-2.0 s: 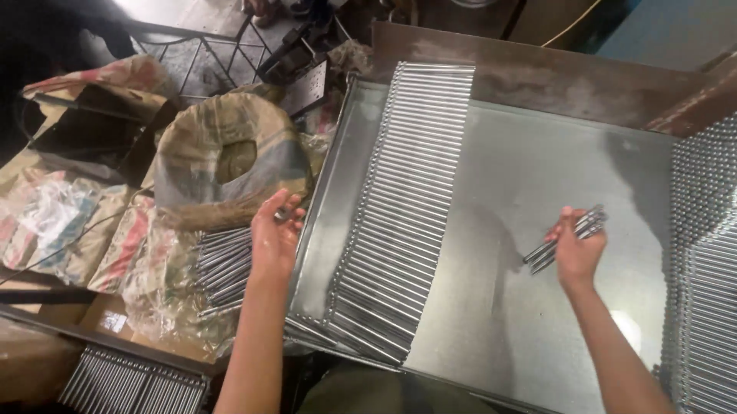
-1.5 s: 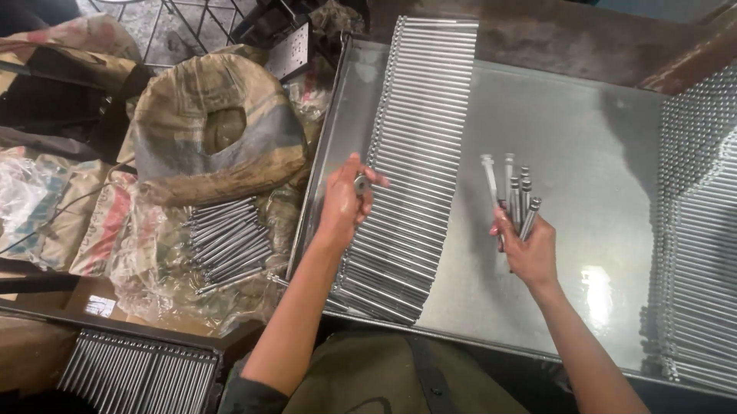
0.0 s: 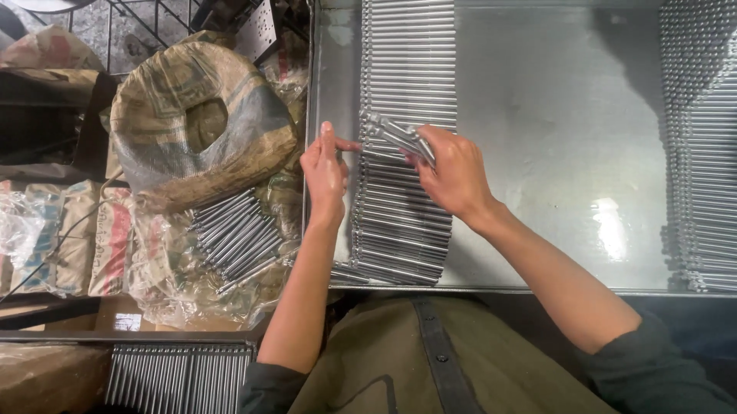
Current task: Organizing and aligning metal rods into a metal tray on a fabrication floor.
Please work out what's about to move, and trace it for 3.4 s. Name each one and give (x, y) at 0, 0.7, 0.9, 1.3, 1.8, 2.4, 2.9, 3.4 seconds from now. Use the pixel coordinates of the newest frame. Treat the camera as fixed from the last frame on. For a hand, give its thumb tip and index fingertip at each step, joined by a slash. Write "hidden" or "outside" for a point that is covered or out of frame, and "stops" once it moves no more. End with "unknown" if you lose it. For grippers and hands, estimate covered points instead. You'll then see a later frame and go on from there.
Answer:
bunch of steel rods: (405, 140) (399, 179) (398, 182) (400, 171) (395, 176) (401, 186) (398, 189) (392, 198)
left hand: (322, 124)/(349, 149) (341, 129)/(363, 158) (350, 142)/(370, 171) (329, 132)/(355, 158) (345, 147)/(352, 163) (332, 138)/(355, 164) (324, 141)/(348, 168) (348, 145)/(368, 175)
right hand: (416, 157)/(406, 152) (411, 198)/(403, 187) (404, 203)/(406, 204) (428, 173)/(414, 164) (426, 179)/(405, 170) (427, 206)/(411, 190) (413, 204)/(402, 191) (403, 208)/(389, 202)

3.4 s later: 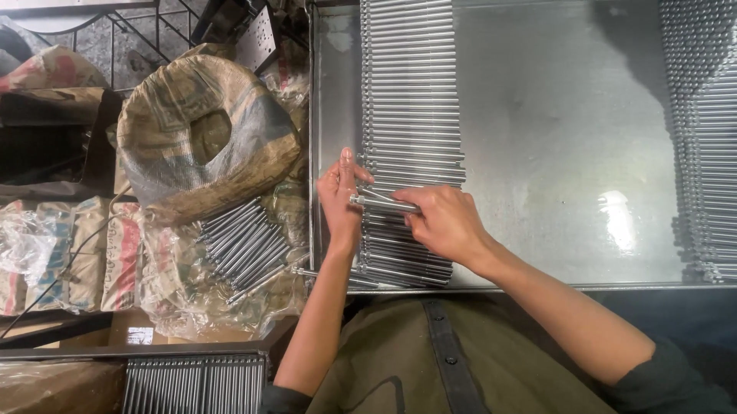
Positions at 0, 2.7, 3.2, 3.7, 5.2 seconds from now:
small round metal ring gauge: hidden hidden (285, 194) (296, 217) hidden
bunch of steel rods: hidden outside (701, 60) (545, 155) (405, 251)
right hand: (406, 212)/(392, 206) outside (679, 76)/(692, 57) (522, 145)/(528, 145) (442, 257)/(416, 238)

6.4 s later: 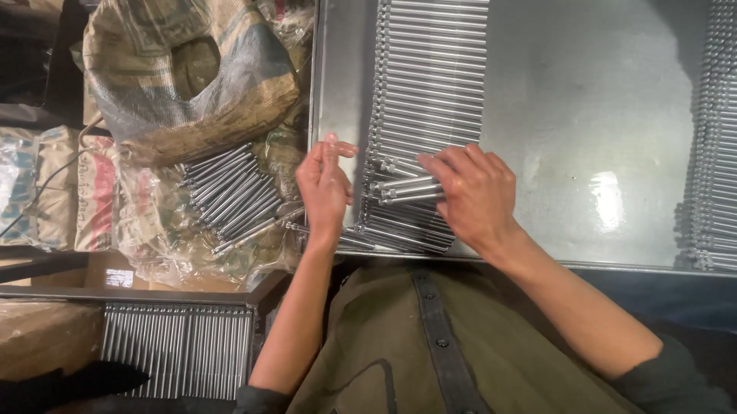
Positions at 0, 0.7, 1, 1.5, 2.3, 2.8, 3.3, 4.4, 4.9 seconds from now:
bunch of steel rods: (417, 184) (399, 213) (412, 181) (400, 202) (411, 213) (403, 213) (455, 114) (400, 218) (413, 205)
left hand: (326, 134)/(352, 157) (356, 148)/(376, 182) (313, 129)/(346, 151) (373, 156)/(391, 187) (355, 146)/(375, 178) (359, 143)/(378, 177) (381, 179)/(361, 142) (342, 163)/(363, 193) (312, 158)/(338, 185)
right hand: (444, 205)/(425, 168) (424, 234)/(407, 195) (446, 204)/(423, 160) (412, 229)/(405, 202) (432, 228)/(410, 206) (427, 224)/(395, 192) (436, 121)/(435, 114) (409, 228)/(412, 236) (442, 211)/(424, 200)

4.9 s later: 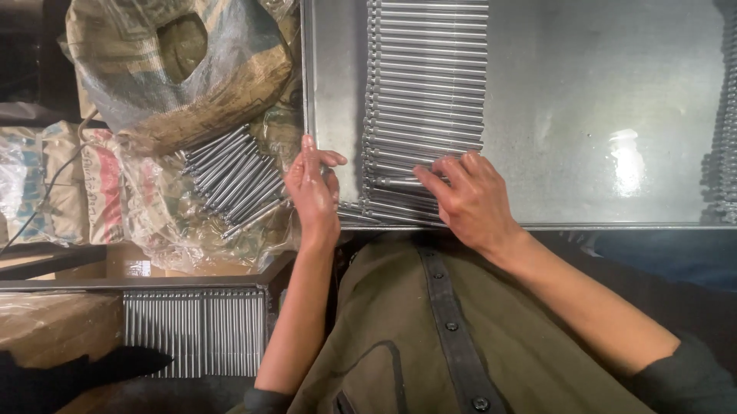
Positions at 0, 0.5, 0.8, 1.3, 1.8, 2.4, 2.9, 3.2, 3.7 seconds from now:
small round metal ring gauge: hidden hidden hidden hidden (354, 178) (349, 177) (359, 195) (349, 193) (343, 192)
bunch of steel rods: (412, 181) (394, 201) (409, 176) (391, 187) hidden hidden hidden hidden hidden
left hand: (302, 138)/(332, 164) (347, 143)/(369, 172) (306, 137)/(334, 163) (351, 140)/(372, 168) (376, 165)/(353, 123) (375, 165)/(349, 124) (377, 196)/(357, 154) (370, 190)/(351, 152) (364, 190)/(341, 150)
right hand: (443, 184)/(423, 174) (406, 204)/(400, 193) (427, 176)/(416, 169) (405, 190)/(385, 184) (490, 129)/(505, 78) (483, 163)/(531, 97) (443, 236)/(446, 224) (440, 222)/(449, 231) (453, 228)/(445, 227)

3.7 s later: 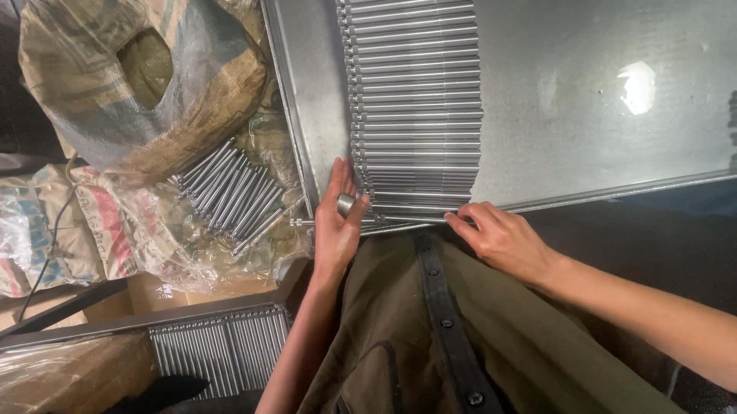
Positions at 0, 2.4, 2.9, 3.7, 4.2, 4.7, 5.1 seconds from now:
small round metal ring gauge: (346, 205) hidden hidden (343, 139) (328, 155) (332, 139) (327, 121)
bunch of steel rods: hidden hidden hidden outside (705, 122) (628, 127) (596, 58)
right hand: (466, 221)/(458, 221) outside outside outside (703, 141)/(703, 108) (587, 132)/(608, 120) (543, 57)/(548, 55)

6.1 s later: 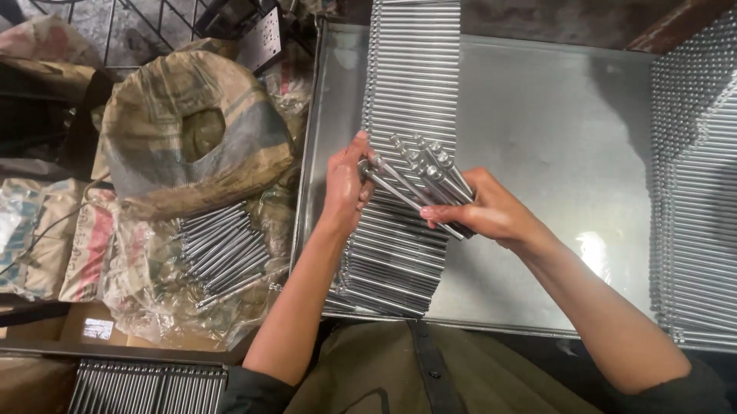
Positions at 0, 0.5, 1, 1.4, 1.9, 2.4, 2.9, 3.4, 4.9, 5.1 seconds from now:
small round metal ring gauge: (364, 169) hidden hidden hidden hidden hidden (340, 180) hidden hidden hidden
bunch of steel rods: (426, 184) (408, 164) (404, 168) (397, 193) (390, 202) (433, 179) (403, 197) (403, 202) (390, 220) (411, 186)
left hand: (361, 132)/(374, 161) (321, 109)/(348, 133) (353, 130)/(364, 160) (314, 135)/(340, 160) (357, 148)/(370, 177) (316, 146)/(335, 169) (334, 142)/(349, 174) (334, 147)/(354, 170) (367, 173)/(379, 204) (311, 151)/(335, 176)
right hand: (418, 214)/(428, 220) (441, 173)/(422, 154) (402, 196)/(411, 193) (422, 207)/(404, 186) (413, 230)/(402, 199) (390, 185)/(392, 185) (397, 223)/(391, 224) (430, 224)/(413, 182) (412, 244)/(397, 211) (442, 212)/(426, 180)

